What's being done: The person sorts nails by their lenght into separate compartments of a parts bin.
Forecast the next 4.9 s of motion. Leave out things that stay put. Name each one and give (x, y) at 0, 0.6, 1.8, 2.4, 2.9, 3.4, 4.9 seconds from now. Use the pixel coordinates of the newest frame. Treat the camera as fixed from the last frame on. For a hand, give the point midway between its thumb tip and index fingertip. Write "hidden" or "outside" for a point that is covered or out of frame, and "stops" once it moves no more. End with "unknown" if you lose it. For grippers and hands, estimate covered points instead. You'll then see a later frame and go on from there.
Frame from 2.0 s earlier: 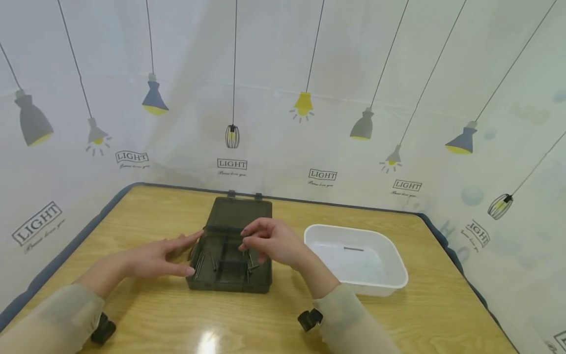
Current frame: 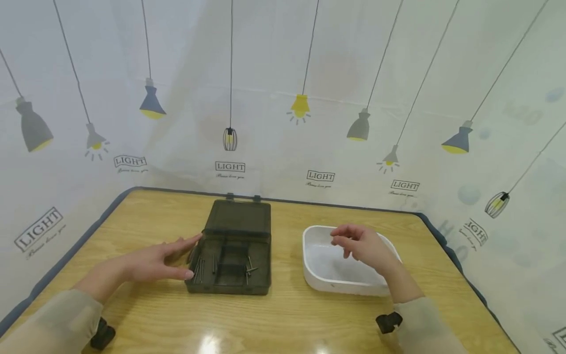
metal nail: (351, 249) (351, 249) (345, 256) (346, 260) (345, 262) (345, 261) (327, 241)
right hand: (331, 234) (349, 241) (341, 251) (343, 257) (341, 259) (342, 260) (324, 235)

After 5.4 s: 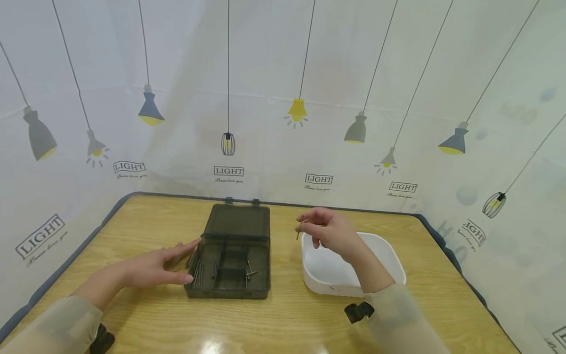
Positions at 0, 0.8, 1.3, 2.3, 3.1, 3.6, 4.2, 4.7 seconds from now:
metal nail: (299, 231) (219, 252) (214, 266) hidden hidden hidden hidden hidden
dark translucent parts box lid: (238, 221) (238, 221) (238, 221) (238, 221) (238, 221) (237, 220) (241, 214) (239, 210)
left hand: (202, 253) (202, 253) (202, 253) (201, 242) (214, 217) (212, 221) (214, 218) (212, 214)
right hand: (298, 223) (225, 241) (218, 249) (262, 217) (270, 223) (270, 223) (273, 217) (273, 214)

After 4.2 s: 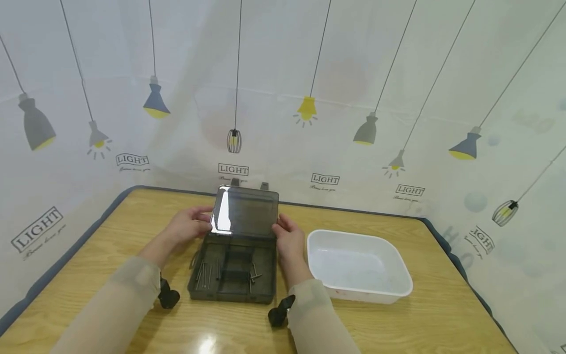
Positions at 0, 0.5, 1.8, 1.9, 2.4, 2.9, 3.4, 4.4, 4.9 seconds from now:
dark translucent parts box lid: (245, 212) (244, 208) (245, 211) (244, 212) (240, 215) (239, 220) (236, 232) (234, 261) (233, 262)
left hand: (217, 216) (215, 211) (212, 194) (210, 194) (204, 199) (204, 206) (204, 221) (202, 273) (204, 278)
right hand: (278, 217) (278, 214) (283, 207) (283, 207) (280, 207) (280, 212) (275, 226) (261, 281) (258, 280)

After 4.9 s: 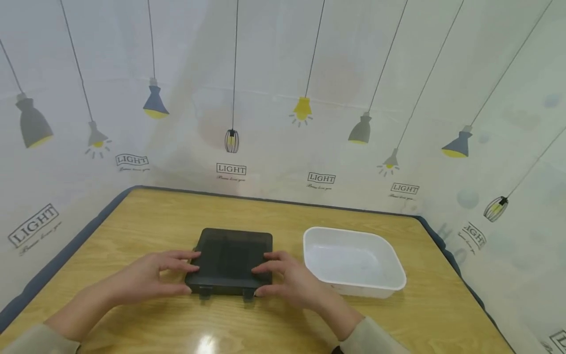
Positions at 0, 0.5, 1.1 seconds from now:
left hand: (202, 274) (219, 270) (220, 271)

